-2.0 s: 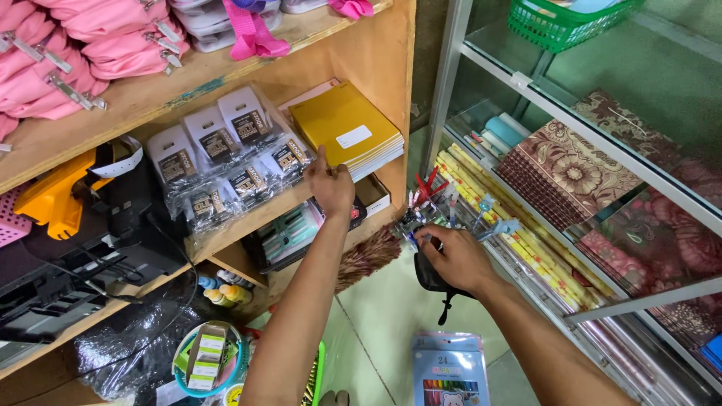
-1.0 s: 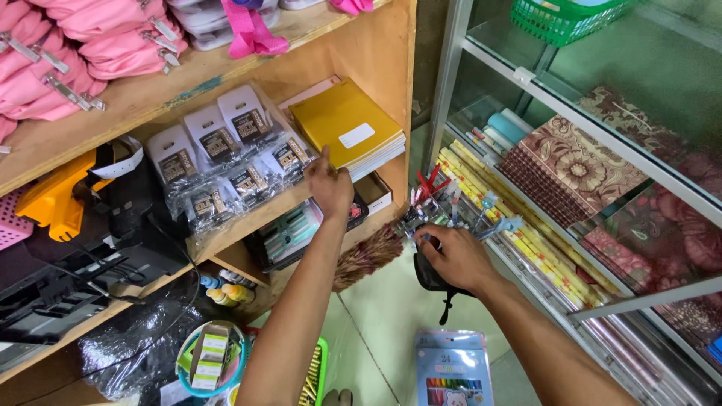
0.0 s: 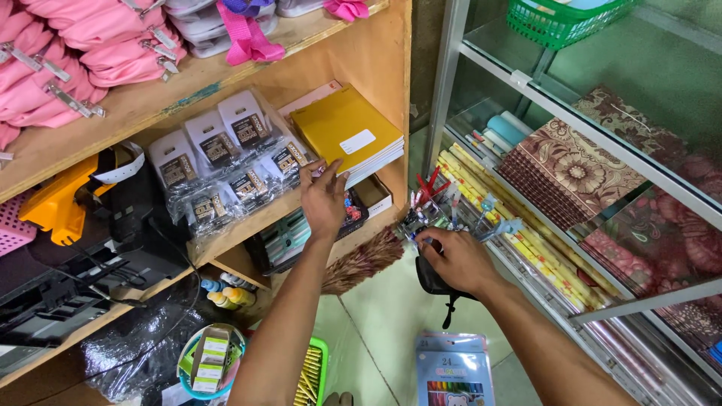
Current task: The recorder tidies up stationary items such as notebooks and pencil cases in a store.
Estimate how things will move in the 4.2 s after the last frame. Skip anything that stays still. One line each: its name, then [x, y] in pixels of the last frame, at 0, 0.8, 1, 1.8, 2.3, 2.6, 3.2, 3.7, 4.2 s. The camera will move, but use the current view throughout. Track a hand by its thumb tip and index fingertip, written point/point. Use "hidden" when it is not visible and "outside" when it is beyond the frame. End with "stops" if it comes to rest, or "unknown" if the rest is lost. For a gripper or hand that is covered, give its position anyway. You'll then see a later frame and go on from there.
gray and blue cloth with black trim: [433, 275] [434, 277] [437, 273] [462, 355] [521, 329] [482, 332] [498, 319] [499, 308] [491, 309]
left hand: [344, 174]/[338, 159] [343, 174]/[331, 157] [346, 175]/[326, 152] [451, 276]/[454, 291] [433, 292]/[425, 284] [402, 260]/[399, 289] [404, 272]/[399, 272] [343, 275]/[394, 257] [391, 271]/[399, 262]
right hand: [425, 246]/[419, 241] [424, 247]/[419, 242] [429, 244]/[425, 239] [469, 342]/[465, 299] [623, 303]/[607, 288] [609, 309]/[605, 299] [609, 296]/[593, 279] [665, 345]/[596, 286] [596, 325]/[594, 264]

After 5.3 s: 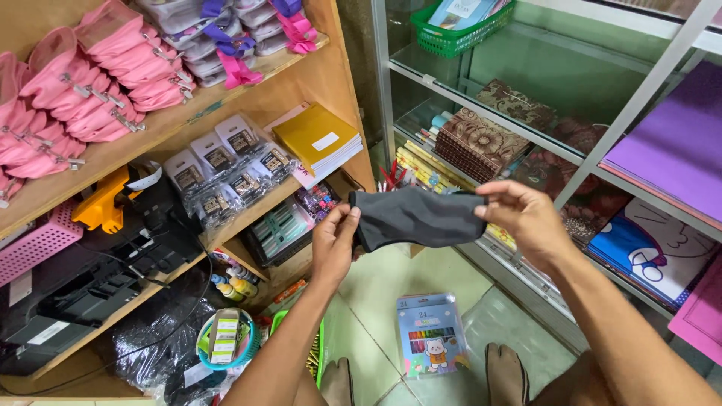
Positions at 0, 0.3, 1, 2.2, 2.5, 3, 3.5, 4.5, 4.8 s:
gray and blue cloth with black trim: [419, 218] [415, 222] [418, 225] [425, 217] [424, 215] [419, 224] [421, 254] [430, 273] [433, 265]
left hand: [356, 211]/[362, 216] [336, 205]/[345, 191] [365, 221]/[356, 195] [358, 219]/[357, 208] [363, 222]/[355, 203] [372, 230]/[351, 209] [414, 246]/[422, 242] [409, 248]/[412, 232] [407, 252]/[405, 246]
right hand: [483, 206]/[481, 193] [489, 196]/[489, 193] [483, 200]/[489, 187] [496, 190]/[498, 186] [494, 191]/[498, 181] [475, 202]/[483, 186] [423, 244]/[427, 224] [430, 244]/[437, 252] [437, 234]/[443, 243]

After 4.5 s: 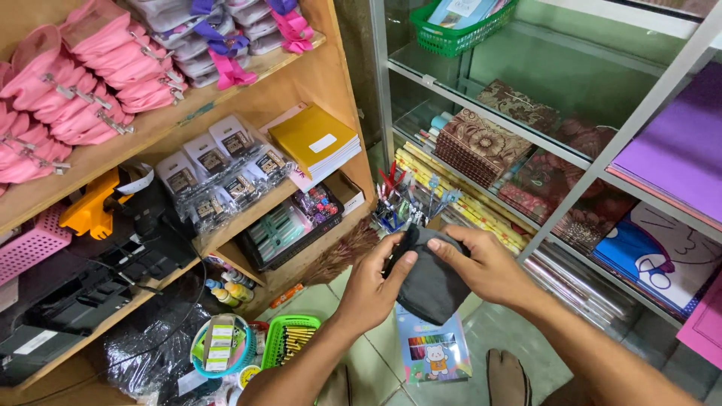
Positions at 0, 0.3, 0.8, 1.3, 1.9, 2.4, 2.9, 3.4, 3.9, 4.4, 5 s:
gray and blue cloth with black trim: [432, 277] [436, 269] [436, 285] [444, 279] [427, 272] [407, 260] [447, 270] [406, 251] [418, 242] stops
left hand: [411, 253]/[414, 236] [409, 256]/[406, 249] [416, 281]/[427, 251] [419, 268]/[414, 236] [408, 243]/[411, 240] [408, 254]/[403, 230] [408, 250]/[389, 210] [387, 225]/[397, 234] [372, 216]/[391, 214] [381, 219]/[383, 216] [387, 220]/[380, 212]
right hand: [433, 248]/[439, 256] [440, 237]/[446, 247] [437, 272]/[432, 233] [439, 264]/[442, 263] [453, 247]/[449, 240] [408, 312]/[408, 230] [449, 274]/[441, 267] [430, 238]/[424, 234] [431, 213]/[422, 222] [437, 212]/[440, 216] [436, 216]/[438, 213]

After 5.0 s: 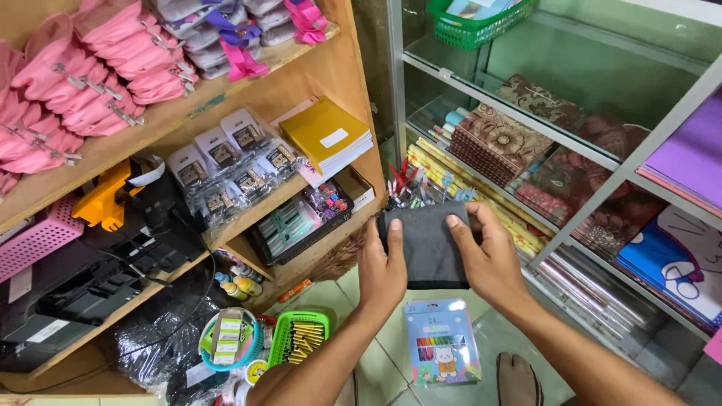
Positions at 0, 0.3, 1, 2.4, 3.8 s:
gray and blue cloth with black trim: [429, 245] [433, 249] [405, 228] [428, 256] [447, 258]
left hand: [398, 224]/[390, 214] [411, 228]/[406, 221] [368, 218]/[382, 208] [389, 227]/[398, 231] [414, 229]/[414, 244]
right hand: [449, 220]/[451, 217] [453, 232]/[444, 225] [444, 253]/[452, 222] [456, 226]/[448, 232] [460, 218]/[461, 225]

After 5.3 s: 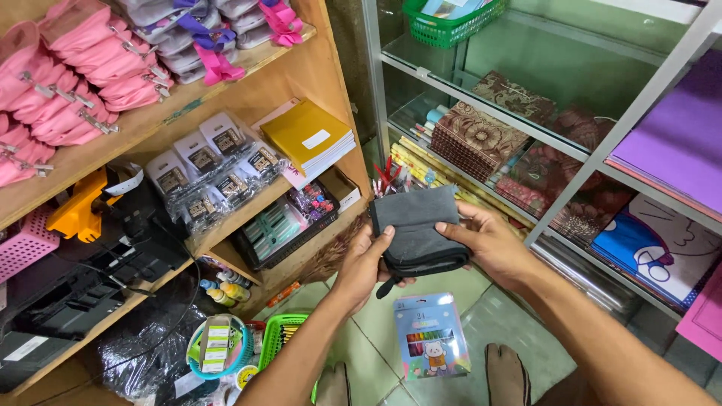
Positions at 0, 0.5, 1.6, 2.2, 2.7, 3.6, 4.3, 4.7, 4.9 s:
gray and blue cloth with black trim: [420, 231] [422, 235] [414, 233] [416, 237] [426, 238] [458, 233] [485, 296] [504, 292] [493, 260]
blue oil pastel box: [431, 337] [431, 337] [431, 337] [431, 337] [431, 337] [431, 337] [425, 331] [429, 326] [426, 296]
left hand: [390, 230]/[396, 218] [391, 233]/[399, 223] [376, 239]/[383, 214] [361, 231]/[385, 236] [403, 247]/[389, 209] [396, 311]/[378, 287] [407, 348]/[387, 339] [414, 335]/[401, 332] [412, 296]/[403, 281]
right hand: [440, 229]/[427, 214] [445, 223]/[431, 211] [451, 226]/[439, 204] [457, 212]/[449, 217] [441, 235]/[449, 192] [476, 228]/[481, 220] [495, 305]/[492, 290] [503, 290]/[506, 277] [483, 254]/[492, 245]

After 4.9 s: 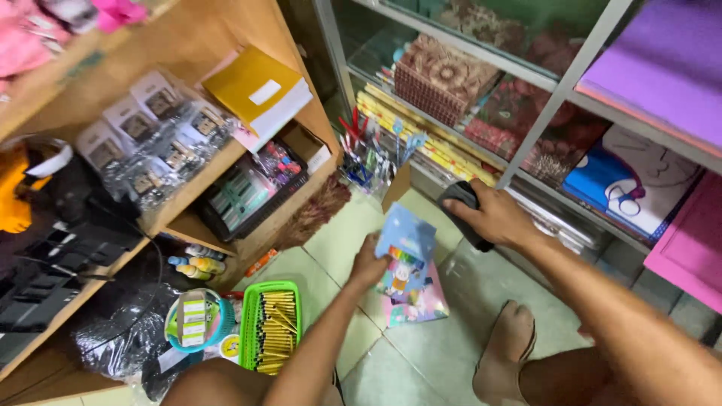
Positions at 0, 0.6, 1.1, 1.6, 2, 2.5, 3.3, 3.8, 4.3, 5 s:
gray and blue cloth with black trim: [465, 212] [474, 136] [414, 166] [381, 181] [460, 137] [469, 140] [411, 165] [404, 152] [454, 141] [431, 151]
blue oil pastel box: [403, 254] [394, 192] [383, 202] [377, 214] [373, 196] [374, 195] [381, 193] [370, 197] [350, 183] [370, 202]
left hand: [389, 255]/[380, 240] [379, 224]/[380, 220] [373, 228]/[375, 221] [380, 230]/[382, 219] [361, 219]/[363, 219] [360, 221]/[363, 224] [374, 214]/[374, 208] [363, 218]/[363, 218] [335, 196]/[340, 197] [358, 210]/[359, 218]
right hand: [453, 207]/[464, 196] [475, 125]/[491, 115] [439, 176]/[412, 154] [412, 192]/[390, 171] [466, 139]/[474, 111] [474, 140]/[482, 113] [433, 169]/[428, 139] [436, 164]/[409, 142] [452, 127]/[458, 115] [441, 149]/[436, 124]

